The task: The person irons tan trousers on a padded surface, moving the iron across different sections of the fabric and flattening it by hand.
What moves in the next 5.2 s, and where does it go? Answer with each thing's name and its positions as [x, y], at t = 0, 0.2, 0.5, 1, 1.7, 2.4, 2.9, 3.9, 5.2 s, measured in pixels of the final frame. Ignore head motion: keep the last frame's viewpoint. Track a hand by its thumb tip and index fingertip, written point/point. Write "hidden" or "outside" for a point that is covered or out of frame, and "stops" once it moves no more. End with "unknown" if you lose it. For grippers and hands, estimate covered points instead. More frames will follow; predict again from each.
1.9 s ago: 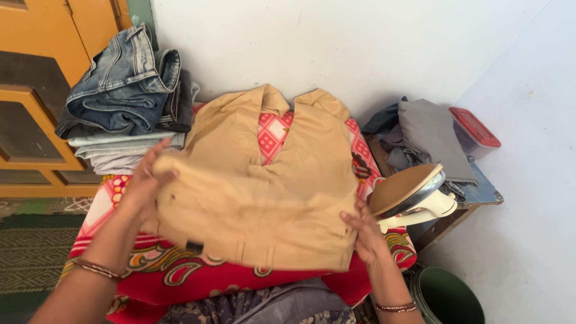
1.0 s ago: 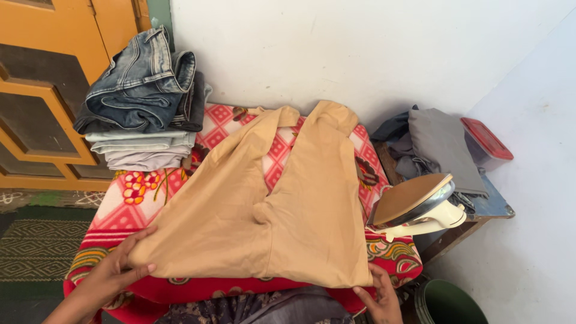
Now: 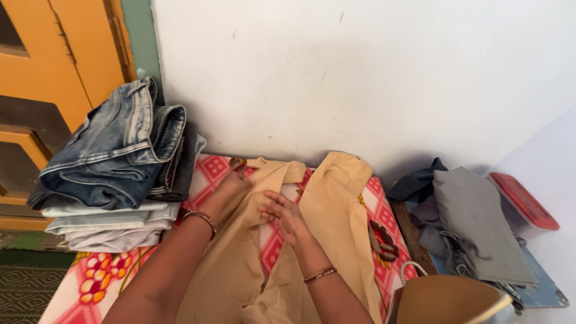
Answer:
tan trousers: [286, 274] [286, 267] [284, 268] [286, 271] [282, 270] [277, 275] [291, 266] [290, 260] [268, 293]
left hand: [252, 177]/[250, 176] [231, 157]/[224, 154] [254, 156]/[242, 161] [229, 140]/[220, 128] [264, 171]/[263, 150] [234, 163]/[231, 149] [306, 223]/[309, 198] [316, 179]/[322, 169] outside/[251, 315]
right hand: [270, 202]/[267, 194] [281, 204]/[278, 195] [283, 202]/[281, 192] [281, 200]/[280, 188] [274, 205]/[273, 202] [267, 218]/[262, 207] [370, 197]/[383, 191] [374, 179]/[381, 176] outside

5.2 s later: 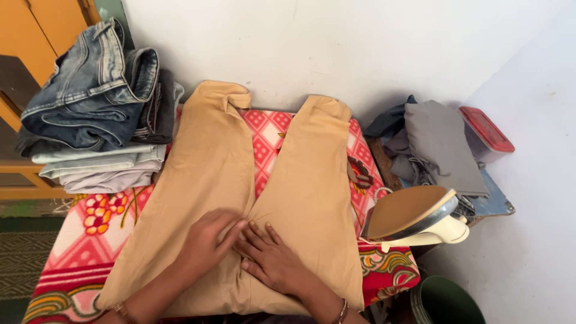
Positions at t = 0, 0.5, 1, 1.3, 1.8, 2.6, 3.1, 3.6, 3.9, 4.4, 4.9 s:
tan trousers: [256, 216] [267, 207] stops
cream and chrome clothes iron: [419, 219] [419, 219] [419, 219] [399, 204] [319, 215] [340, 146] [343, 208] [346, 160] [336, 172] [320, 172] [310, 159]
left hand: [240, 226]/[239, 219] [282, 235]/[285, 210] [309, 260]/[324, 237] [320, 279]/[340, 256] [293, 271]/[319, 263] [297, 273]/[314, 267] [297, 274]/[318, 269] [301, 274]/[320, 270] [298, 273]/[315, 269] [302, 273]/[320, 262] [302, 242]/[313, 213]
right hand: [242, 265]/[236, 239] [325, 280]/[322, 273] [442, 252]/[447, 235] [416, 212]/[417, 205] [325, 203]/[332, 188] [352, 141]/[342, 114] [361, 209]/[346, 173] [353, 155]/[351, 126] [352, 170]/[338, 138] [333, 167]/[318, 137] [323, 154]/[304, 127]

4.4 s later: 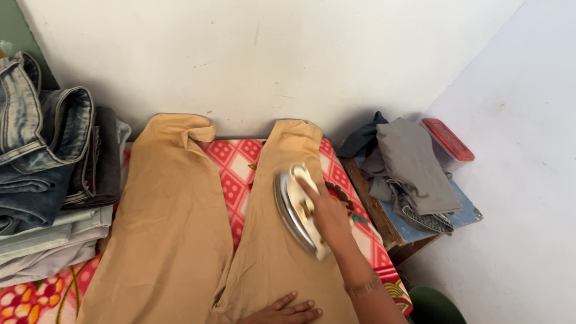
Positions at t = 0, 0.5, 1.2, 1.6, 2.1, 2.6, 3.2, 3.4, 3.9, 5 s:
cream and chrome clothes iron: [301, 210] [291, 200] [286, 194] [293, 231] [292, 241] [293, 202] [321, 214] [321, 175] [314, 221] [301, 262]
left hand: outside/[316, 315] [300, 310]/[308, 272] [262, 256]/[255, 230] [238, 247]/[237, 225] [244, 245]/[244, 225] [245, 246]/[244, 228] [284, 289]/[280, 253] [283, 290]/[278, 254] [284, 293]/[278, 256] [247, 243]/[242, 220]
right hand: [318, 209]/[299, 178] [307, 197]/[283, 171] [300, 190]/[281, 164] [312, 229]/[288, 203] [320, 244]/[287, 214] [311, 200]/[286, 169] [337, 212]/[324, 180] [335, 174]/[323, 146] [336, 219]/[310, 186] [330, 262]/[295, 231]

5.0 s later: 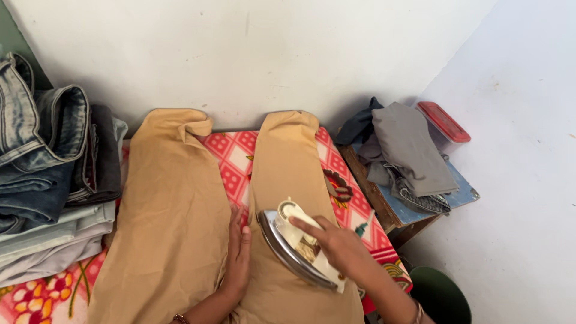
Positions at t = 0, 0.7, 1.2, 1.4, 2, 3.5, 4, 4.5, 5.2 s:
cream and chrome clothes iron: [299, 245] [290, 218] [292, 260] [276, 230] [298, 249] [314, 228] [321, 180] [301, 197] [290, 205]
left hand: [246, 229]/[241, 208] [225, 226]/[221, 207] [229, 223]/[225, 205] [226, 222]/[223, 203] [234, 228]/[231, 209] [294, 233]/[320, 195] [311, 183]/[329, 148] [283, 201]/[301, 164] [273, 209]/[290, 171]
right hand: [327, 245]/[292, 216] [311, 215]/[283, 193] [320, 255]/[286, 233] [297, 229]/[268, 205] [318, 249]/[296, 210] [320, 283]/[313, 269] [321, 279]/[316, 266] [316, 281]/[310, 267] [320, 278]/[314, 265]

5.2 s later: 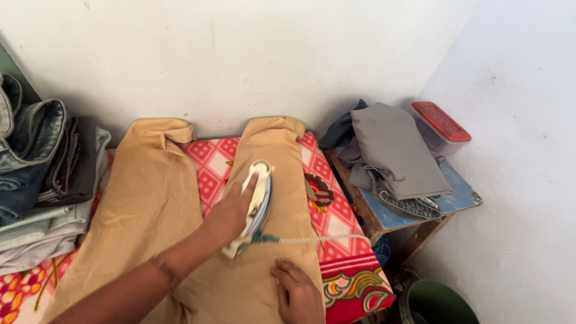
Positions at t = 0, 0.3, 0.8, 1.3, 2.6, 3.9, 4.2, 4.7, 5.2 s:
cream and chrome clothes iron: [252, 207] [254, 189] [250, 199] [260, 182] [265, 209] [226, 240] [278, 257] [257, 194] [277, 237]
left hand: [235, 211]/[252, 173] [241, 190]/[253, 152] [235, 206]/[249, 166] [246, 183]/[259, 149] [272, 212]/[264, 178] outside/[185, 298] outside/[190, 298] [191, 306]/[191, 297] [196, 292]/[194, 289]
right hand: [281, 282]/[275, 269] [280, 281]/[275, 270] outside/[242, 321] outside/[218, 322] [269, 224]/[286, 199] [258, 228]/[248, 221] [310, 253]/[300, 235] [283, 189]/[276, 172] [309, 236]/[304, 211]

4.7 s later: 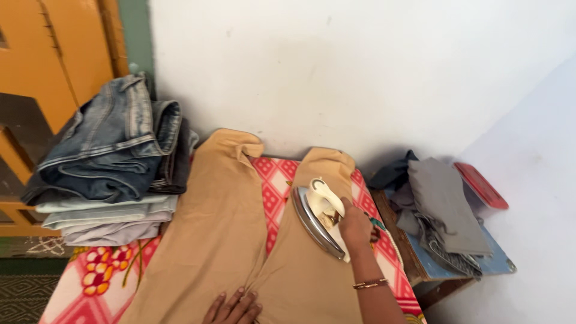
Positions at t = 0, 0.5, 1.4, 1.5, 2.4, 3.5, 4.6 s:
cream and chrome clothes iron: [321, 216] [339, 259] [354, 270] [352, 260] [350, 264] [325, 252] [312, 232]
left hand: [254, 310]/[255, 301] [257, 297]/[255, 293] [253, 323]/[257, 299] [254, 320]/[257, 298] [250, 307]/[254, 294] [261, 321]/[261, 299] [263, 315]/[263, 299]
right hand: [349, 216]/[342, 199] [372, 265]/[368, 240] [378, 276]/[382, 241] [378, 263]/[380, 224] [379, 268]/[363, 228] [351, 256]/[335, 223] [336, 233]/[318, 202]

